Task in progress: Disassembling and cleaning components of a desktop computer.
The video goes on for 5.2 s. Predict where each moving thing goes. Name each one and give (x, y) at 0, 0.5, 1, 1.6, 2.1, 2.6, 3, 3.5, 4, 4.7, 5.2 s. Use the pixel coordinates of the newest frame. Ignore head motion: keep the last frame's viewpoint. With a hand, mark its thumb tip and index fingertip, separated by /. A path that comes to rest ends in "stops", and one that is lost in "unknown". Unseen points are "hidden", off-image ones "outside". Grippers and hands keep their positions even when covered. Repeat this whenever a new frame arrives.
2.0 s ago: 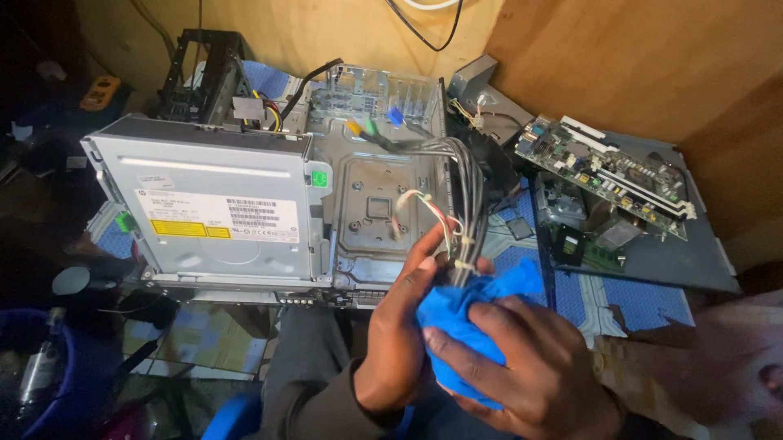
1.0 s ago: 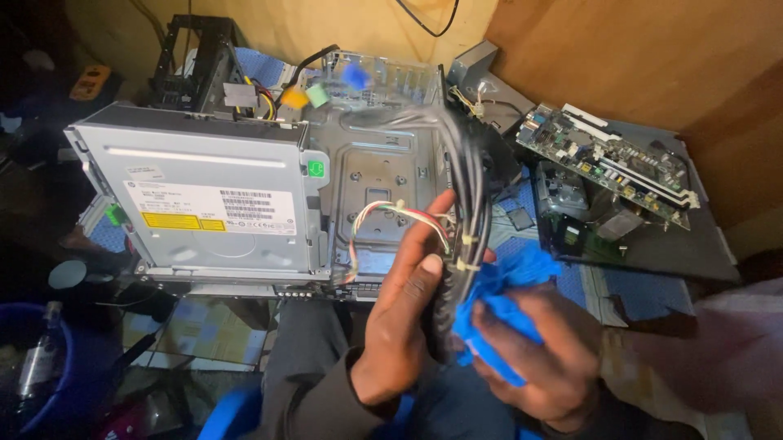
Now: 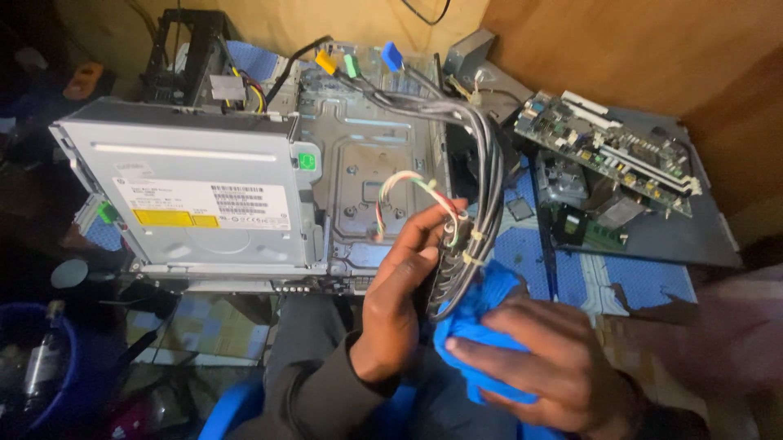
front USB port panel with cable bundle: (448, 271) (442, 283) (439, 281) (446, 286) (444, 308) (469, 292) (459, 283) (466, 295) (467, 268) (477, 284) (457, 280)
blue cleaning cloth: (480, 328) (504, 274) (510, 317) (482, 329) (516, 315) (552, 280) (510, 317) (513, 313) (504, 296) (505, 315) (458, 325)
left hand: (427, 256)/(457, 206) (439, 256)/(449, 203) (422, 249)/(449, 215) (435, 257)/(457, 235) (429, 265)/(469, 246) (466, 314)/(460, 229) (460, 311)/(444, 222) (456, 322)/(455, 243) (460, 313)/(457, 236) (465, 302)/(471, 255) (434, 265)/(455, 261)
right hand: (488, 382)/(467, 337) (478, 310)/(476, 270) (524, 328)/(525, 289) (459, 343)/(471, 306) (496, 292)/(493, 268) (543, 262)/(542, 244) (503, 318)/(505, 293) (502, 319)/(500, 307) (462, 335)/(481, 285) (494, 342)/(487, 286) (445, 363)/(444, 325)

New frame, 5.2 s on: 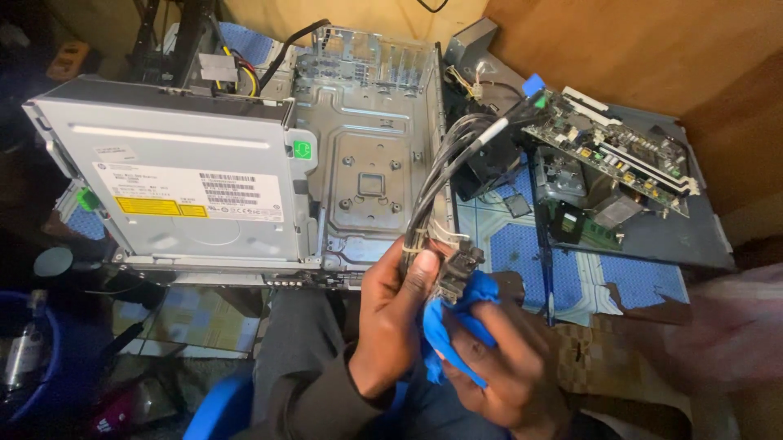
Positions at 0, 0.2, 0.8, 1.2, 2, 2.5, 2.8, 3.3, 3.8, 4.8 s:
front USB port panel with cable bundle: (455, 274) (456, 275) (428, 304) (423, 298) (419, 310) (436, 315) (451, 306) (450, 303) (404, 295) (430, 294)
blue cleaning cloth: (455, 320) (458, 323) (487, 325) (465, 316) (480, 307) (476, 288) (490, 310) (518, 245) (638, 231) (500, 278)
left hand: (432, 258)/(453, 254) (432, 258)/(450, 254) (417, 264)/(447, 272) (384, 261)/(422, 228) (373, 245)/(469, 263) (393, 266)/(462, 254) (399, 291)/(459, 246) (483, 315)/(452, 239) (392, 258)/(429, 221) (440, 279)/(450, 236)
right hand: (441, 359)/(440, 321) (446, 343)/(444, 305) (503, 332)/(508, 290) (454, 343)/(449, 311) (474, 321)/(456, 272) (469, 315)/(455, 260) (472, 319)/(476, 279) (495, 268)/(509, 236) (646, 222)/(643, 215) (463, 293)/(475, 232)

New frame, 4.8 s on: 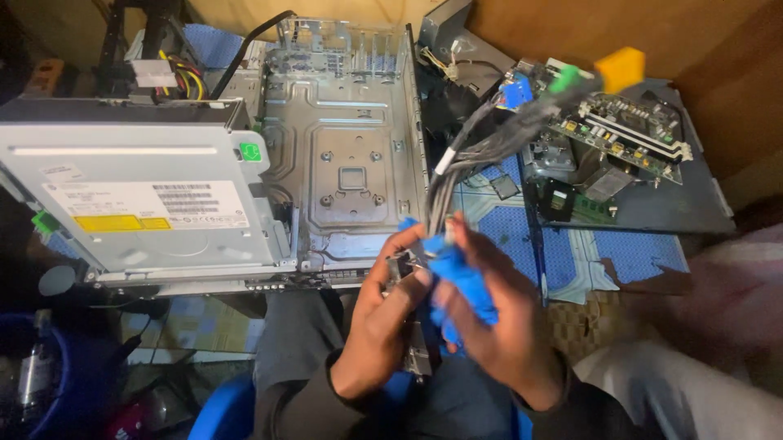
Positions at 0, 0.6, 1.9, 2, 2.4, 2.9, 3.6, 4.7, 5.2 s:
front USB port panel with cable bundle: (410, 293) (397, 281) (417, 276) (410, 278) (395, 280) (409, 278) (424, 266) (400, 257) (401, 277)
blue cleaning cloth: (458, 284) (433, 318) (496, 166) (500, 171) (498, 200) (449, 162) (455, 191) stops
dark blue toothbrush: (537, 244) (537, 244) (537, 244) (537, 244) (537, 244) (537, 244) (537, 224) (417, 300) (403, 364)
left hand: (418, 279)/(429, 232) (390, 244)/(420, 224) (404, 243)/(403, 190) (394, 245)/(394, 194) (382, 251)/(380, 197) (398, 249)/(398, 196) (372, 212)/(436, 217) (379, 216)/(415, 199) (373, 260)/(363, 185)
right hand: (444, 291)/(455, 226) (440, 336)/(428, 297) (470, 214)/(474, 164) (469, 220)/(477, 180) (503, 206)/(522, 195) (433, 193)/(436, 171) (546, 252)/(552, 235) (463, 305)/(440, 291) (484, 345)/(451, 324)

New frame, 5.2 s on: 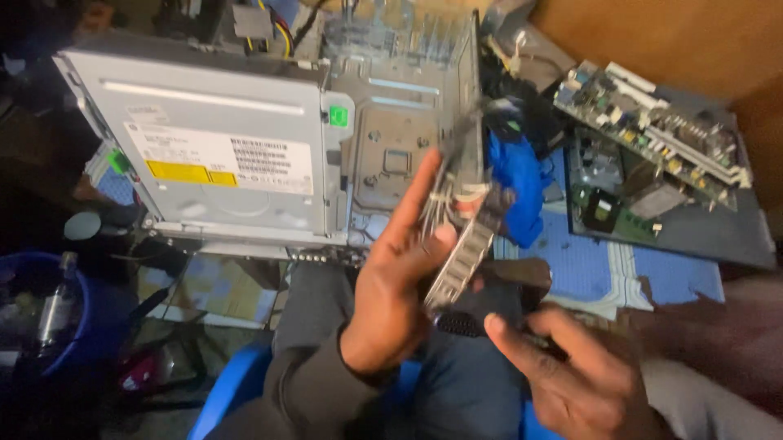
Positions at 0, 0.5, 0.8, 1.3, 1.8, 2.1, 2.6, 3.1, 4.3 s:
front USB port panel with cable bundle: (465, 251) (478, 257) (479, 235) (491, 239) (473, 218) (491, 235) (479, 249) (481, 264) (459, 275)
dark blue toothbrush: (495, 330) (508, 304) (566, 293) (528, 295) (509, 302) (526, 287) (582, 270) (565, 253) (583, 238)
left hand: (443, 229)/(433, 153) (465, 239)/(475, 198) (471, 239)/(473, 173) (472, 225)/(489, 183) (459, 218)/(464, 171) (473, 216)/(482, 172) (459, 220)/(469, 185) (470, 230)/(489, 214) (470, 263)/(463, 250)
right hand: (536, 332)/(510, 304) (557, 302)/(546, 273) (557, 332)/(590, 290) (513, 333)/(517, 295) (502, 337)/(507, 307) (517, 323)/(526, 288) (559, 303)/(567, 277) (603, 258)/(578, 239) (562, 254)/(575, 219)

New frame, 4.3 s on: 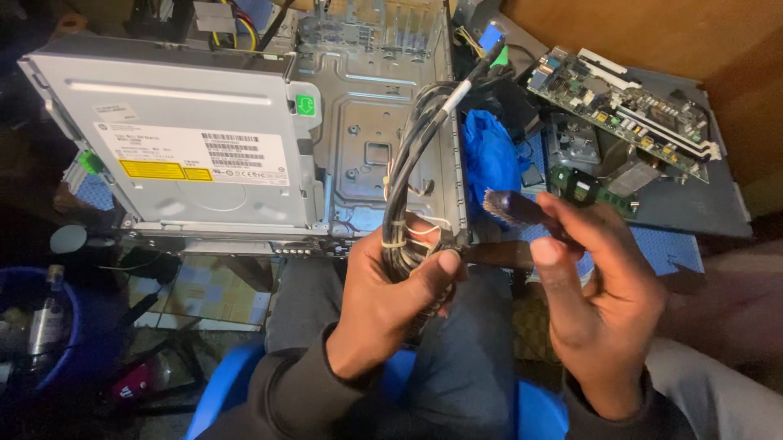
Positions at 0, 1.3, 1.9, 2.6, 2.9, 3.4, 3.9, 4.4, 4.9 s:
front USB port panel with cable bundle: (438, 269) (461, 286) (463, 272) (454, 263) (451, 255) (459, 253) (467, 276) (474, 275) (467, 285)
dark blue toothbrush: (544, 220) (547, 289) (554, 235) (538, 265) (521, 261) (553, 242) (547, 259) (560, 271) (605, 245)
left hand: (447, 256)/(442, 243) (447, 289)/(473, 246) (452, 256)/(471, 221) (435, 251)/(458, 205) (433, 249)/(458, 208) (444, 258)/(455, 196) (479, 317)/(467, 212) (478, 320)/(478, 227) (474, 318)/(482, 246)
right hand: (538, 241)/(550, 205) (559, 289)/(564, 258) (571, 245)/(563, 226) (565, 279)/(543, 247) (547, 274)/(531, 257) (596, 275)/(569, 242) (601, 281)/(568, 248) (599, 281)/(580, 266) (667, 249)/(627, 221)

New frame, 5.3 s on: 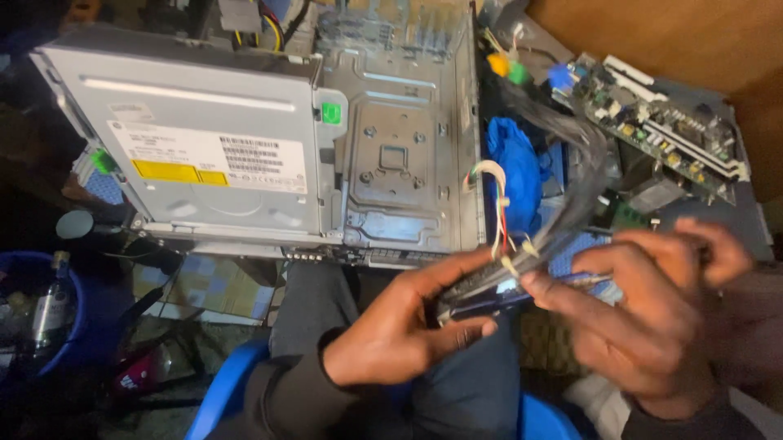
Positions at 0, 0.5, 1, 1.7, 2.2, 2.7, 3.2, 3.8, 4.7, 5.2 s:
front USB port panel with cable bundle: (483, 293) (470, 288) (460, 262) (459, 274) (453, 268) (479, 288) (520, 278) (681, 240) (670, 219) (715, 215)
dark blue toothbrush: (538, 293) (604, 292) (553, 277) (552, 272) (549, 256) (565, 223) (519, 263) (732, 240) (671, 212) (518, 199)
left hand: (483, 327)/(495, 248) (474, 323)/(476, 250) (461, 316)/(460, 211) (456, 320)/(454, 209) (483, 303)/(457, 212) (496, 314)/(497, 250) (495, 287)/(498, 281) (533, 329)/(563, 277) (549, 335)/(565, 293) (511, 282)/(528, 251)
right hand: (587, 263)/(561, 262) (644, 297)/(626, 268) (584, 298)/(570, 276) (569, 305)/(554, 277) (584, 267)/(593, 246) (573, 245)/(585, 223) (505, 299)/(500, 262) (673, 243)/(662, 246) (641, 218)/(651, 217) (509, 215)/(533, 169)

